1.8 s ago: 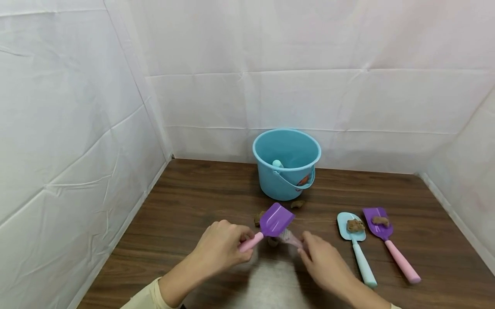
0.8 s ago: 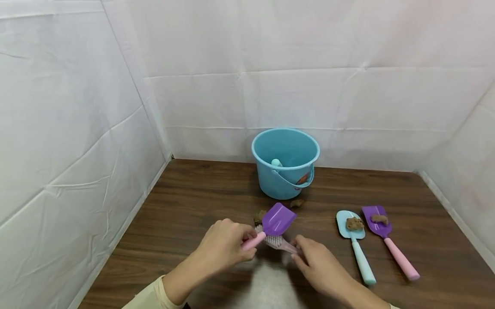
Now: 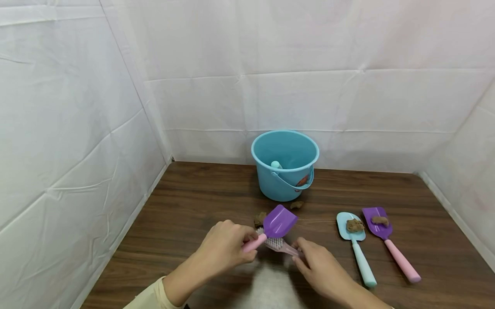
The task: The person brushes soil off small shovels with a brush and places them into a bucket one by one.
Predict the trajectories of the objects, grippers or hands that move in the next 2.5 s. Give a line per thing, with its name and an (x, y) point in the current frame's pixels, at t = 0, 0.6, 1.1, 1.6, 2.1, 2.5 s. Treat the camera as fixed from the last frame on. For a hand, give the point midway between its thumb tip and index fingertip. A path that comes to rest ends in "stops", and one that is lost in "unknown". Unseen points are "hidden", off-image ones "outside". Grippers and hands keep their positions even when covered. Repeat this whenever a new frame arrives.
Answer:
purple shovel with pink handle: (271, 229) (269, 230) (268, 229) (266, 231) (267, 226) (269, 219)
pink brush with white bristles: (283, 246) (304, 232) (299, 233) (304, 221) (307, 222) (315, 223)
left hand: (256, 244) (254, 245) (250, 246) (252, 245) (252, 239) (255, 231)
right hand: (294, 249) (307, 237) (303, 236) (315, 228) (317, 231) (328, 236)

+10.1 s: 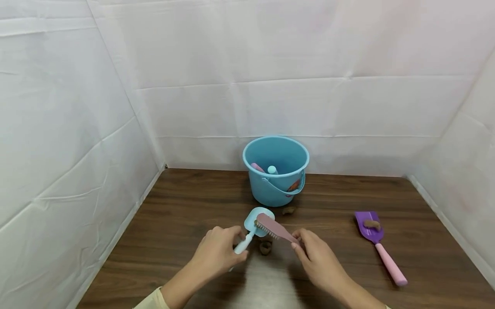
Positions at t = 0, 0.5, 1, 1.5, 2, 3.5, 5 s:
pink brush with white bristles: (278, 229) (260, 241) (266, 231) (273, 221) (268, 230) (268, 235) (267, 228)
light blue shovel: (252, 233) (249, 241) (251, 242) (249, 243) (249, 243) (249, 244) (249, 237)
chunky brown soil clump: (271, 221) (262, 226) (267, 223) (278, 210) stops
left hand: (247, 243) (247, 249) (245, 253) (242, 255) (242, 256) (240, 257) (241, 248)
right hand: (291, 239) (275, 251) (283, 241) (286, 232) (282, 239) (284, 244) (282, 237)

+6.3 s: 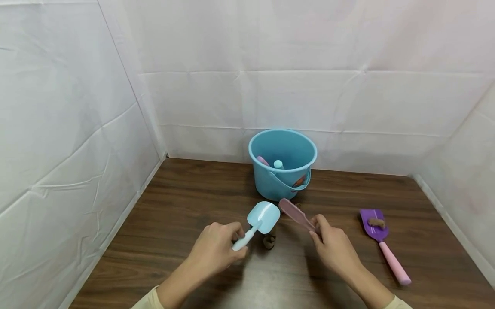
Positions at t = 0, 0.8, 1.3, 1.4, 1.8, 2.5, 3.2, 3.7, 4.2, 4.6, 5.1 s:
pink brush with white bristles: (298, 215) (267, 253) (273, 240) (280, 237) (293, 220) (293, 224) (291, 230) (274, 243) (293, 230) (278, 244) (294, 219)
light blue shovel: (255, 227) (257, 222) (258, 226) (259, 228) (259, 231) (260, 231) (261, 230) (262, 231) (262, 233) stops
right hand: (310, 226) (282, 255) (283, 245) (288, 240) (300, 227) (299, 230) (293, 233) (284, 246) (296, 234) (286, 247) (304, 227)

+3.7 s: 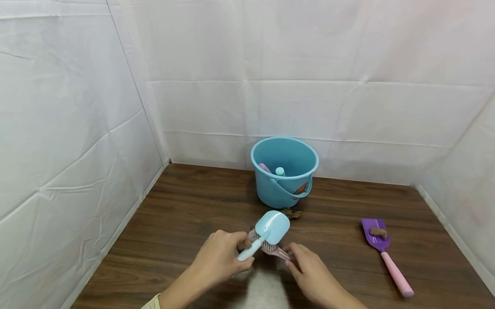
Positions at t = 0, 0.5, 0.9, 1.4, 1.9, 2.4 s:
pink brush with white bristles: (275, 250) (294, 236) (279, 250) (295, 226) (298, 227) (308, 237)
light blue shovel: (263, 237) (263, 239) (264, 240) (260, 241) (258, 230) (266, 194)
left hand: (253, 250) (251, 253) (253, 253) (249, 254) (248, 243) (256, 210)
right hand: (285, 253) (297, 241) (287, 253) (305, 234) (309, 239) (321, 247)

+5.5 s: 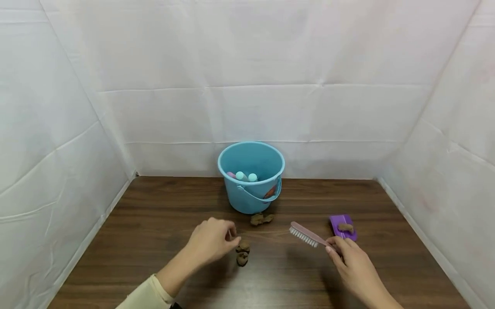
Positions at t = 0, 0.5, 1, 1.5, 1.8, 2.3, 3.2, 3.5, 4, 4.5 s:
pink brush with white bristles: (311, 236) (312, 233) (323, 225) (375, 223) (408, 237) (422, 247) (359, 231) (334, 229) (280, 233) (247, 237)
purple shovel with pink handle: (343, 232) (343, 232) (343, 232) (343, 232) (343, 232) (349, 245) (305, 245) (281, 245) (231, 241) (207, 245)
elongated brown soil clump: (346, 227) (346, 227) (346, 227) (346, 227) (346, 227) (346, 227) (323, 233) (302, 235) (255, 228) hidden
left hand: (240, 235) (239, 253) (288, 247) (334, 258) (375, 278) (383, 282) (308, 244) (278, 245) (225, 245) (201, 255)
right hand: (325, 243) (326, 241) (336, 236) (387, 236) (422, 251) (439, 265) (371, 241) (345, 240) (293, 243) (261, 248)

